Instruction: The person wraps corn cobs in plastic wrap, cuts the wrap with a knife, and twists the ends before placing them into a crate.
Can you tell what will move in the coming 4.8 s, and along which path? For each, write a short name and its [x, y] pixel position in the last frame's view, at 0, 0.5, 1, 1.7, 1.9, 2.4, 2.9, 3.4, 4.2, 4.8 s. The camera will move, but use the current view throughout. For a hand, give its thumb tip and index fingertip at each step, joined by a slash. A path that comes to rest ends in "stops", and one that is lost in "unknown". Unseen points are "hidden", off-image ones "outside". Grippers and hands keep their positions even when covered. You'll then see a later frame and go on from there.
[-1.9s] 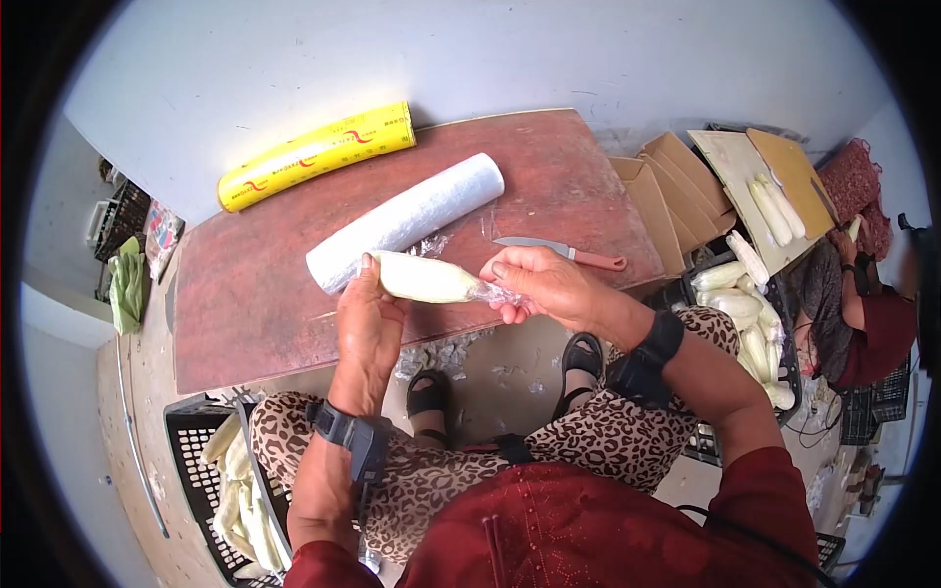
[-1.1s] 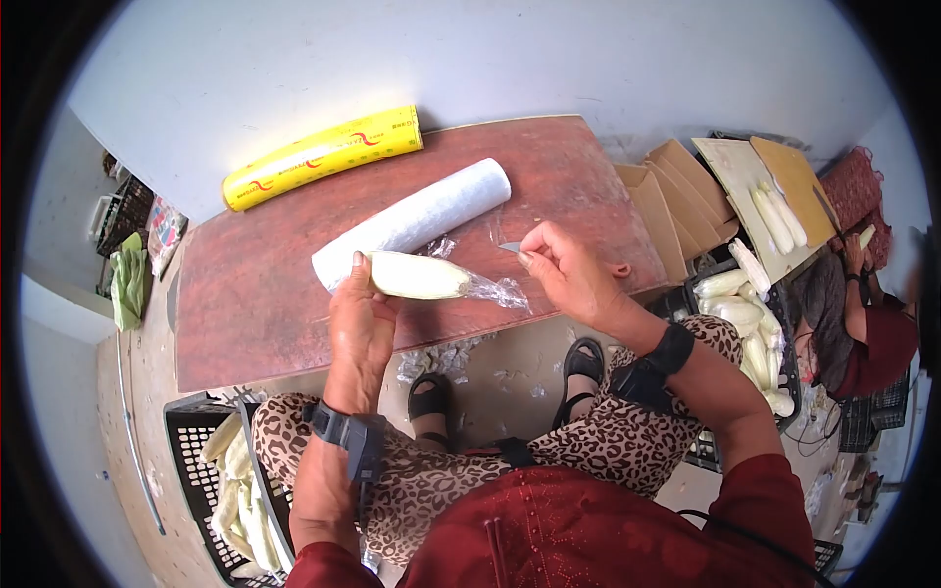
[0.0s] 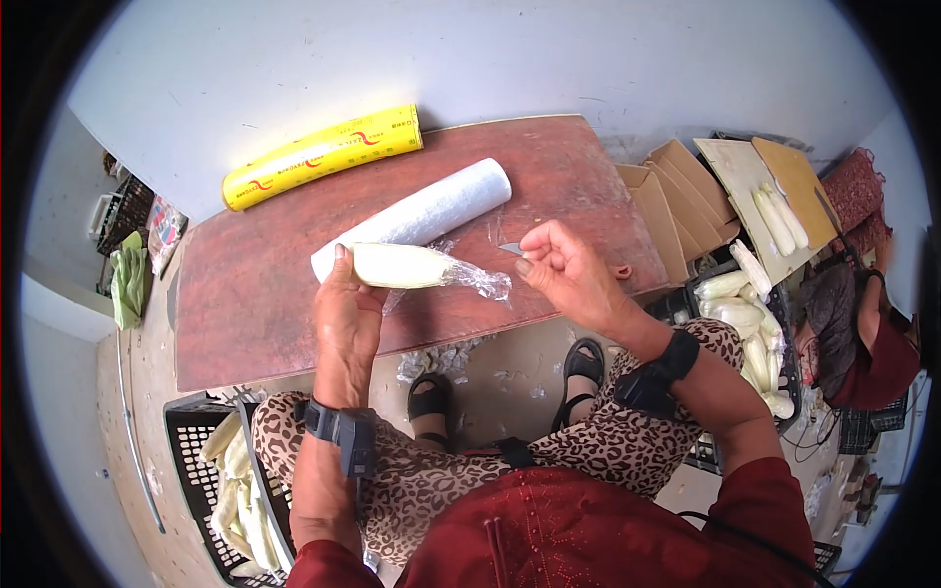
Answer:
pale green corn cob: [400, 266] [409, 269] [424, 270] [434, 245] [441, 271] [485, 319] [512, 331] [492, 350] [506, 349] [500, 340]
left hand: [337, 248]/[359, 243] [351, 246]/[369, 241] [359, 246]/[381, 246] [351, 253]/[385, 221] [341, 260]/[397, 255] [451, 326]/[486, 319] [502, 327]/[528, 320] [509, 366]/[507, 336] [513, 347]/[515, 323] [485, 308]/[486, 303]
right hand: [517, 266]/[525, 251] [511, 286]/[506, 303] [487, 322]/[484, 258] [515, 229]/[496, 223] [512, 228]/[493, 224] [526, 253]/[511, 252] [544, 265]/[522, 254] [528, 281]/[517, 273] [517, 264]/[509, 260] [504, 252]/[496, 252]

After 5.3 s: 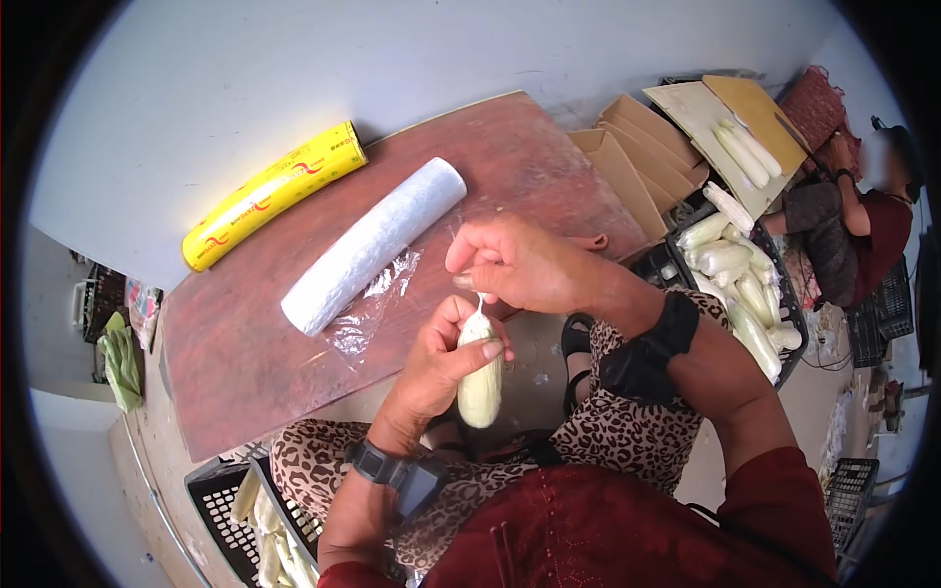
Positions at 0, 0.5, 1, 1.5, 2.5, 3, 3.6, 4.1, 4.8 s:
pale green corn cob: [479, 370] [475, 381] [473, 396] [476, 374] [493, 397] [488, 396] stops
knife with orange handle: [547, 243] [547, 243] [547, 243] [547, 243] [547, 243] [547, 243] [542, 241] [546, 246] [499, 324]
left hand: [497, 343]/[492, 314] [485, 327]/[496, 341] [474, 333]/[488, 343] [469, 323]/[497, 316] [513, 351]/[506, 351] [484, 335]/[500, 352] [482, 328]/[496, 342] [482, 326]/[494, 348] [483, 325]/[503, 345]
right hand: [468, 276]/[462, 272] [472, 278]/[479, 276] [484, 341]/[465, 336] [489, 284]/[492, 282] [482, 309]/[492, 308] [483, 311]/[487, 303] [541, 252]/[548, 232] [561, 257]/[566, 241] [517, 334]/[524, 323]

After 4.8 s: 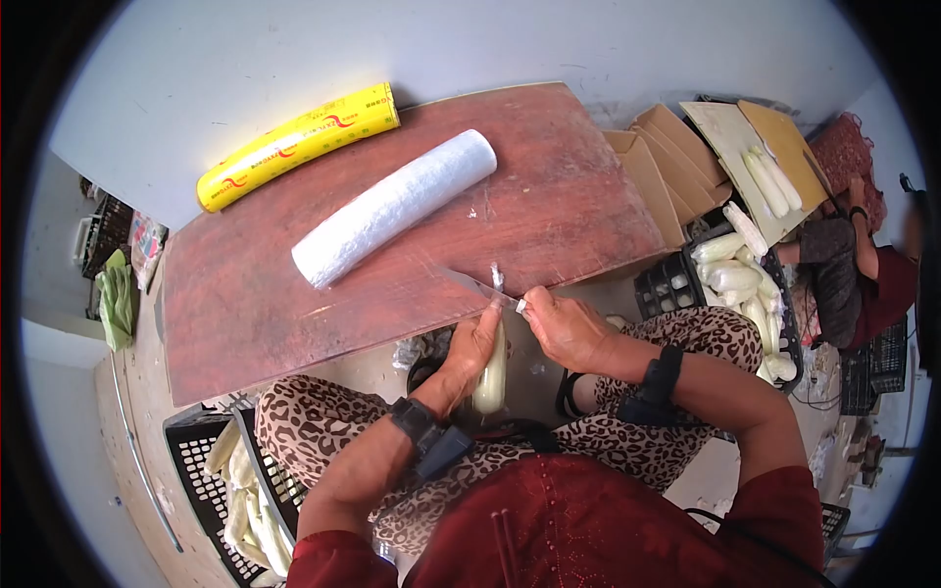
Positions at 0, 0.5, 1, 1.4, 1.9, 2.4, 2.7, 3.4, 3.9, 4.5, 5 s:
pale green corn cob: [491, 367] [491, 368] [489, 369] [482, 373] [491, 410] [504, 431] [501, 389] [486, 363] [484, 321] [473, 309] [488, 314]
knife with orange handle: [513, 301] [512, 299] [507, 299] [542, 306] [556, 246] [551, 214] stops
left hand: [495, 301]/[511, 326] [494, 303]/[512, 327] [493, 303]/[507, 325] [490, 304]/[498, 322] [528, 357]/[521, 378] [563, 403]/[545, 412] [530, 334]/[534, 361] [468, 288]/[514, 318] [479, 320]/[489, 277] [446, 278]/[489, 269] [492, 315]/[497, 283]
right hand: [528, 314]/[537, 305] [526, 312]/[536, 304] [522, 314]/[528, 305] [564, 324]/[562, 312] [564, 258]/[562, 245] [497, 308]/[482, 284] [497, 285]/[485, 285] [482, 288]/[482, 296] [475, 243]/[486, 254] [470, 224]/[476, 242] [477, 231]/[493, 238]

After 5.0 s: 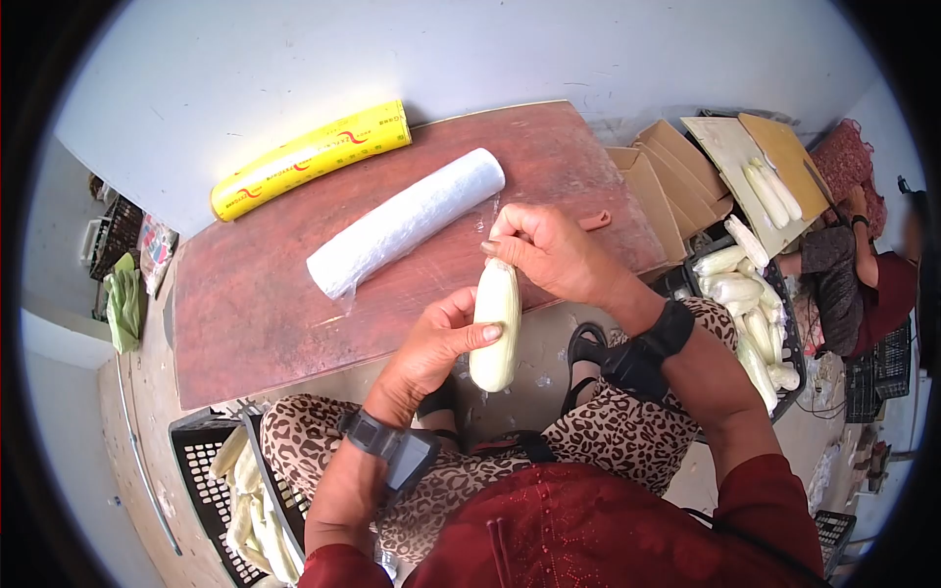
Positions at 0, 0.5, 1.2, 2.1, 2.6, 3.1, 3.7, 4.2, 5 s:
pale green corn cob: [496, 323] [478, 312] [467, 339] [183, 462] [247, 471] [252, 464] hidden hidden hidden
left hand: [500, 324]/[504, 294] [493, 308]/[490, 284] [434, 270]/[486, 289] [145, 476]/[158, 456] [230, 497]/[235, 477] [269, 483]/[273, 478] [268, 491]/[271, 494] [218, 361]/[222, 359] [447, 290]/[447, 275]
right hand: [486, 245]/[501, 252] [488, 264]/[485, 255] [484, 294]/[460, 273] [464, 268]/[453, 265] [463, 278]/[451, 272] [458, 281]/[446, 278] [478, 284]/[474, 279] [563, 252]/[560, 244] [755, 259]/[761, 244]

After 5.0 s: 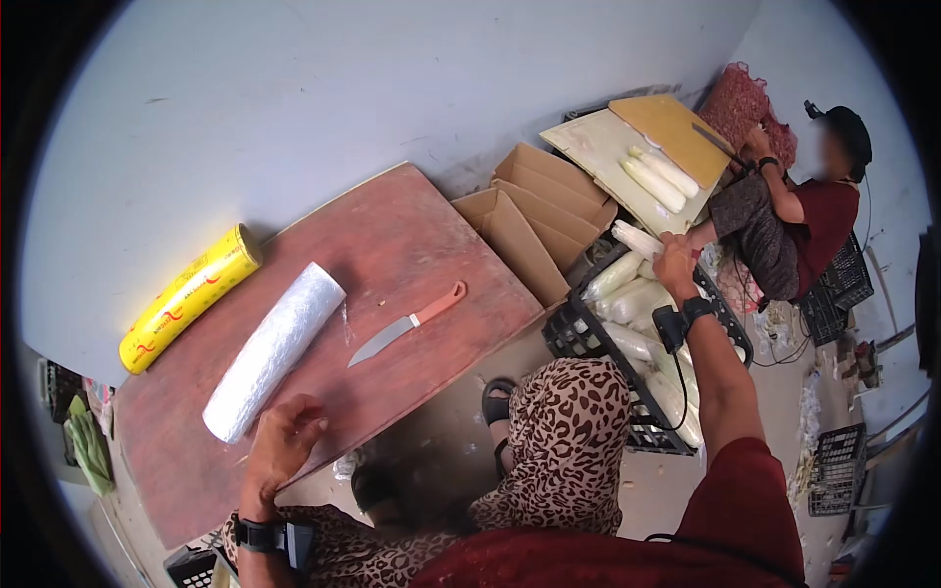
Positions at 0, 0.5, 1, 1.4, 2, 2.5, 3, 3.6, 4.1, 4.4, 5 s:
white corn cob: [644, 243] [639, 241] [654, 219] [402, 293] [269, 453] [244, 417] [266, 378] [295, 316] [332, 331] [346, 386] [349, 373]
left hand: [321, 425]/[317, 409] [323, 417]/[319, 402] [320, 424]/[313, 407] [328, 451]/[324, 420] [271, 476]/[253, 430] [285, 454]/[242, 427] [305, 437]/[273, 416] [355, 467]/[348, 449] [260, 437]/[249, 426] [228, 441]/[210, 429] [253, 470]/[249, 464]
right hand: [658, 258]/[661, 240] [652, 257]/[654, 238] [656, 229]/[657, 227] [464, 283]/[436, 279] [302, 407]/[296, 389] [275, 398]/[260, 373] [279, 396]/[266, 350] [291, 313]/[294, 301] [344, 365]/[328, 327] [386, 391]/[351, 368] [387, 370]/[360, 350]

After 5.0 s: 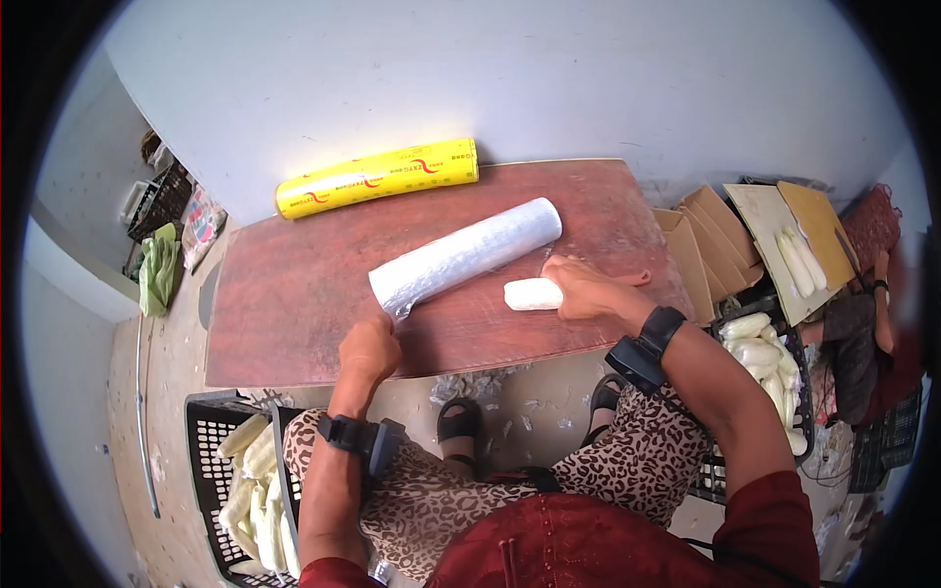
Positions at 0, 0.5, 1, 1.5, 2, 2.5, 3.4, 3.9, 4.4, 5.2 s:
white corn cob: [538, 294] [555, 299] [563, 278] [566, 264] [563, 251] [567, 248] [576, 248] [564, 254] [556, 260] [565, 262]
left hand: [391, 339]/[387, 334] [371, 306]/[383, 319] [347, 290]/[406, 323] [401, 322]/[411, 332] [415, 343]/[417, 354] [417, 344]/[415, 360] [420, 351]/[415, 357] [414, 349]/[410, 350] [399, 329]/[397, 341] [398, 333]/[397, 339]
right hand: [567, 306]/[548, 282] [584, 317]/[561, 288] [590, 301]/[570, 270] [589, 291]/[574, 258] [576, 285]/[565, 252] [566, 278]/[557, 246] [572, 273]/[560, 242] [560, 269]/[547, 250] [553, 275]/[541, 260] [563, 276]/[556, 267]

